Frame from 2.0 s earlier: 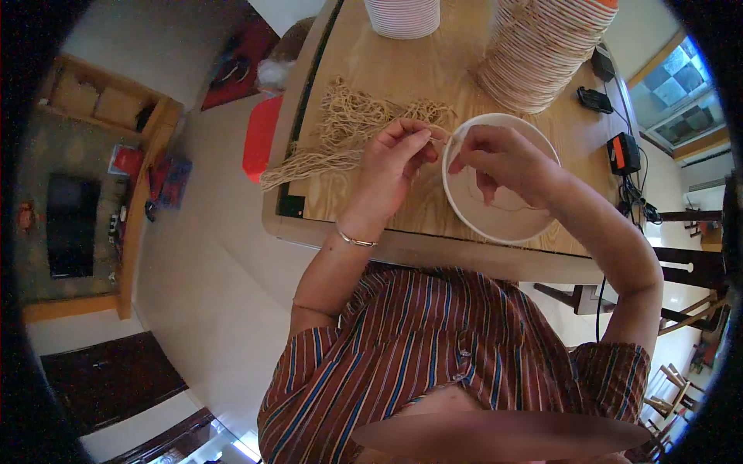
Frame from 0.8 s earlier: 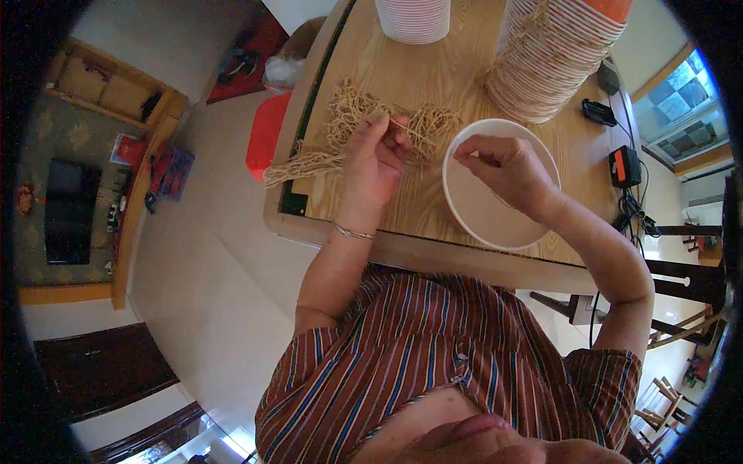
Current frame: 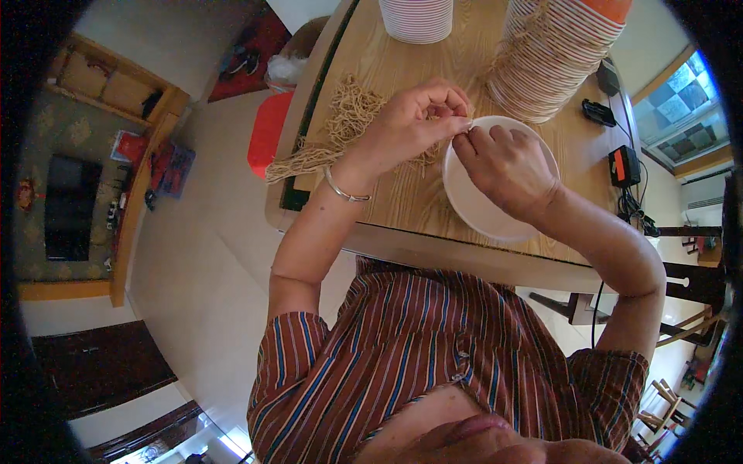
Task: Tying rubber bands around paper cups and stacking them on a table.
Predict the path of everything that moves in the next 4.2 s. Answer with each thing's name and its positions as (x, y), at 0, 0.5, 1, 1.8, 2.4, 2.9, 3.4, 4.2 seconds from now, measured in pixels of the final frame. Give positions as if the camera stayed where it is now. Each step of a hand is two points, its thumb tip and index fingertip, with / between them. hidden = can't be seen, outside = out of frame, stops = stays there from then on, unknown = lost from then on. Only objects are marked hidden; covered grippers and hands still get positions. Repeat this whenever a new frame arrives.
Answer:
tan twine string: (464, 125) (459, 136) (457, 148) (463, 172) (448, 156) (459, 152) (454, 160) (462, 145)
left hand: (462, 122)/(464, 122) (446, 139)/(446, 128) (452, 167)/(444, 160) (458, 173)/(460, 171) (417, 136)/(414, 142) (454, 157)/(445, 168) (437, 170)/(439, 164) (450, 137)/(451, 129)
right hand: (475, 161)/(460, 135) (474, 144)/(484, 165) (470, 141)/(463, 164) (468, 143)/(458, 165) (462, 149)/(462, 170) (460, 151)/(460, 172) (461, 151)/(463, 171) (479, 149)/(476, 142)

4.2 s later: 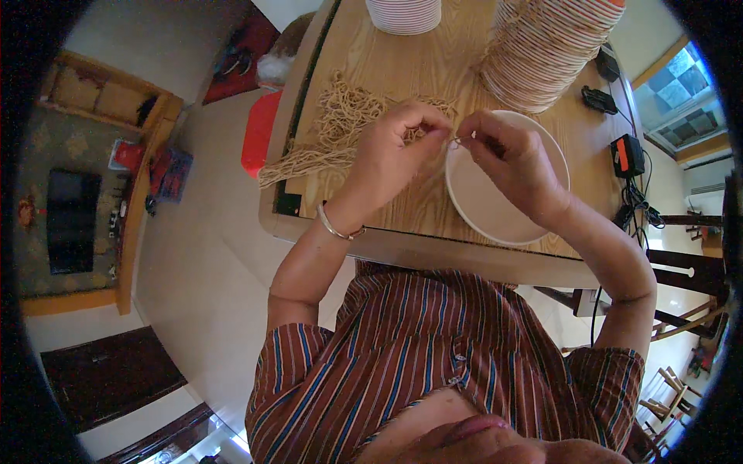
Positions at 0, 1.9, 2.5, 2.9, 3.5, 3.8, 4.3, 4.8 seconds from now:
left hand: (441, 133)/(443, 125) (457, 139)/(456, 128) (455, 143)/(454, 133) (456, 145)/(459, 138) (453, 140)/(459, 137) (458, 142)/(463, 138) (450, 144)/(454, 132) (451, 152)/(452, 143)

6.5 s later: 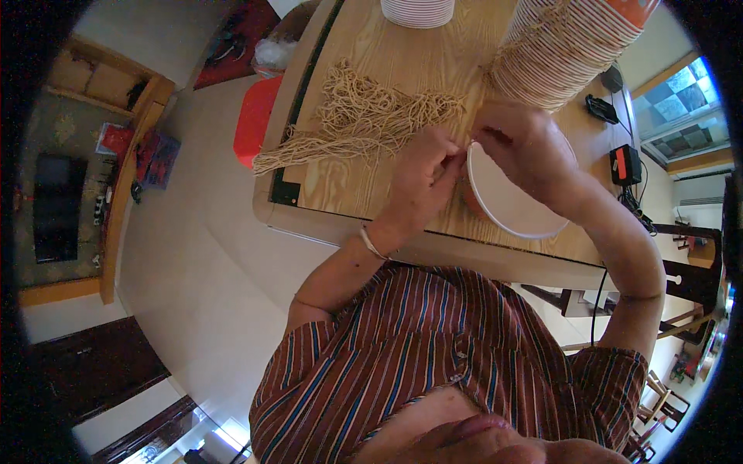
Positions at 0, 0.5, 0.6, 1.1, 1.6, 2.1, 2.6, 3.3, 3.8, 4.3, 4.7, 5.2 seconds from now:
orange paper bucket with white inside: (519, 180) (520, 180) (520, 180) (520, 180) (520, 180) (519, 185) (528, 191) (513, 192) (516, 199) (489, 152) (484, 148) (490, 147)
tan twine string: (468, 146) (467, 147) (468, 150) (472, 139) (473, 139) (514, 153) (532, 176) (504, 128) (560, 217) (551, 151) stops
left hand: (456, 156)/(455, 150) (456, 162)/(454, 156) (457, 163)/(455, 155) (464, 151)/(463, 141) (465, 151)/(461, 148) (456, 152)/(454, 149) (478, 155)/(474, 134) (458, 151)/(453, 151) (473, 154)/(471, 140) (432, 120)/(430, 112) (424, 122)/(424, 116) (422, 118)/(419, 120)
right hand: (483, 137)/(489, 134) (473, 135)/(482, 133) (479, 136)/(484, 134) (469, 138)/(481, 135) (484, 118)/(472, 96) (501, 98)/(495, 78) (503, 100)/(501, 87) (536, 119)/(538, 123) (518, 138)/(508, 139) (535, 157)/(552, 129) (545, 136)/(544, 150) (545, 131)/(548, 140)

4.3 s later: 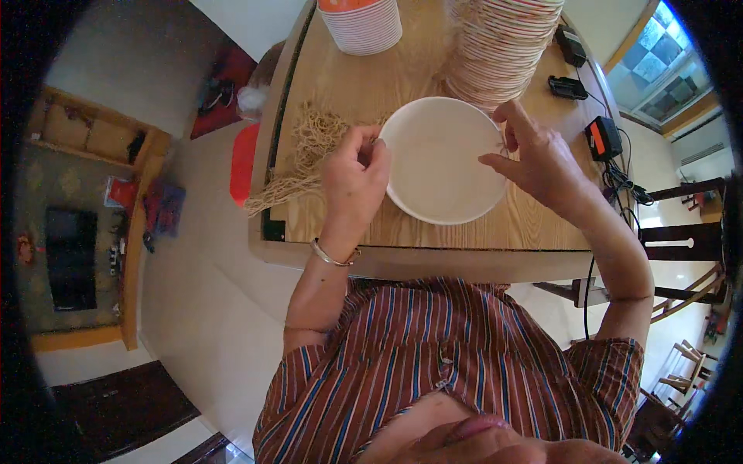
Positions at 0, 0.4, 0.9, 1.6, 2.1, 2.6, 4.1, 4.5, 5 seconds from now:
orange paper bucket with white inside: (442, 160) (438, 157) (443, 155) (431, 180) outside hidden hidden hidden hidden
tan twine string: (505, 145) (498, 137) (502, 141) hidden hidden hidden outside outside outside
left hand: (382, 143)/(379, 135) (376, 146)/(376, 140) (372, 143)/(371, 146) (363, 179)/(360, 185) (215, 11)/(214, 16) unknown
right hand: (487, 155)/(500, 122) (498, 131)/(502, 145) (496, 126)/(503, 134) (491, 166)/(496, 166) outside unknown

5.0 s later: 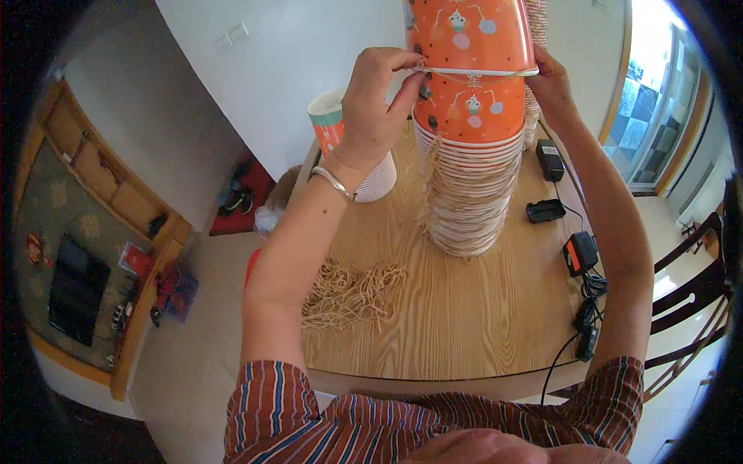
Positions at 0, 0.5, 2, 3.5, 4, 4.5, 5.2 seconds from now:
orange paper bucket with white inside: (470, 31) (471, 36) (474, 74) (472, 79) (473, 79) (470, 81) (470, 71)
tan twine string: (467, 75) (469, 85) (475, 140) (476, 144) (475, 144) (470, 144) (445, 132)
left hand: (416, 77)/(415, 59) (416, 80)/(414, 66) (428, 127)/(435, 116) (440, 146)/(447, 130) (440, 139)/(438, 131) (435, 135)/(430, 126) (429, 129)/(430, 115)
right hand: (515, 63)/(510, 49) (519, 65)/(515, 53) (519, 85)/(510, 69) (518, 89)/(506, 78) (518, 90)/(506, 78) (519, 129)/(525, 115) (464, 140)/(465, 128)

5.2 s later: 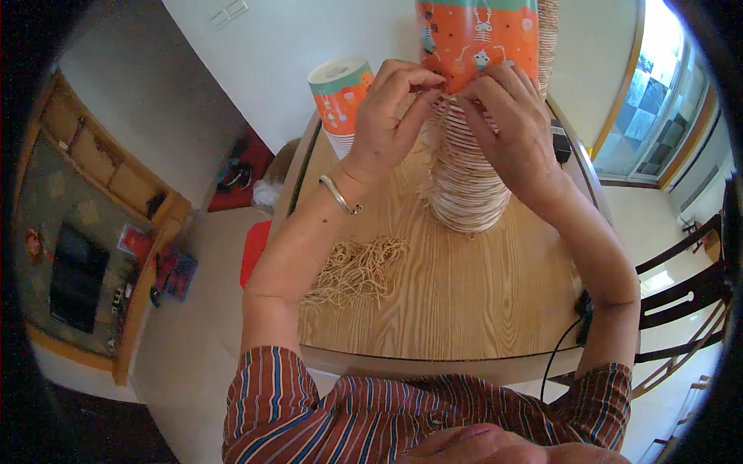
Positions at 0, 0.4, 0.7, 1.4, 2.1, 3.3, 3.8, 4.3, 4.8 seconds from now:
orange paper bucket with white inside: (340, 94) (340, 94) (340, 94) (340, 94) (340, 94) (355, 97) (344, 107) (342, 116) (339, 112)
left hand: (434, 96)/(436, 82) (447, 112)/(448, 94) (442, 105)/(441, 93) (436, 103)/(439, 92) (381, 142)/(382, 129) (371, 85)/(325, 63) (364, 97)/(324, 81) (303, 107)/(307, 111) (305, 108)/(324, 102)
right hand: (471, 108)/(473, 96) (469, 106)/(475, 94) (460, 106)/(464, 92) (464, 110)/(466, 98) (521, 390)/(522, 367) (556, 402)/(566, 401) (384, 218)/(381, 186) (378, 162)/(389, 142) (363, 153)/(371, 137)

